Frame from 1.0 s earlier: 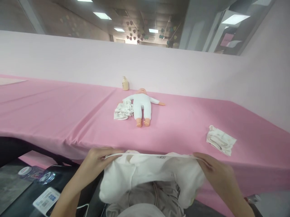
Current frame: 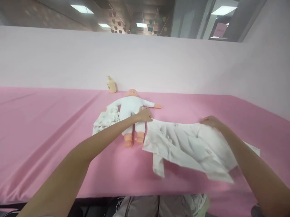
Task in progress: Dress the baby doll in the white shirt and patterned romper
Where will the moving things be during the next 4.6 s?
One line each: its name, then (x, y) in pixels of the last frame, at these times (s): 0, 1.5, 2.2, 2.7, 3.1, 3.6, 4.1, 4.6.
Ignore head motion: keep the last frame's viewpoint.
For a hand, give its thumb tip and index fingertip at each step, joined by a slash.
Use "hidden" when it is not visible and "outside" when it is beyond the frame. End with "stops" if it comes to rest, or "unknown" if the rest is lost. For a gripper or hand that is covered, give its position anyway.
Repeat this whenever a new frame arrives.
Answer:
baby doll with white cloth body: (132, 107) (141, 91) (176, 115) (171, 115) (174, 113) (177, 113) (177, 113) (175, 115)
white long-sleeved baby shirt: (186, 145) (175, 120) (175, 120) (154, 121) (153, 121) (154, 120) (154, 121) (150, 117)
left hand: (153, 121)/(149, 122) (140, 86)/(130, 81) (174, 114)/(162, 108) (146, 108)/(147, 107) (139, 110)/(140, 108) (145, 104)/(147, 105) (151, 111)/(149, 104) (151, 103)/(153, 93)

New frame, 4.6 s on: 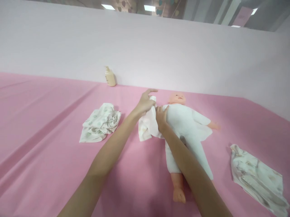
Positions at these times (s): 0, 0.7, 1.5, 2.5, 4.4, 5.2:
baby doll with white cloth body: (180, 121) (183, 121) (176, 128) (170, 130) hidden (163, 128)
left hand: (153, 105)/(156, 91) (159, 109)/(151, 110) (155, 105)/(156, 101) unknown
right hand: (154, 113)/(154, 110) (191, 125)/(192, 124) (185, 132)/(183, 130) (180, 134)/(179, 133) unknown

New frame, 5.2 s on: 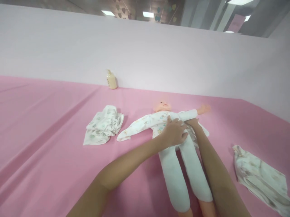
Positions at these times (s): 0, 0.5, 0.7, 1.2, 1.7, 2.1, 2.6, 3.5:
baby doll with white cloth body: (168, 130) (170, 131) (171, 133) (174, 135) (170, 136) (166, 137) (171, 137) (171, 137)
white long-sleeved baby shirt: (155, 122) (172, 123) (180, 123) (206, 125) (205, 120) (204, 120) (189, 130) (170, 127)
left hand: (188, 133)/(184, 129) (187, 131)/(181, 126) (188, 126)/(180, 123) (193, 117)/(193, 112) (194, 119)/(192, 111) (190, 117)/(187, 112) (187, 109)/(184, 115) (156, 115)/(150, 119)

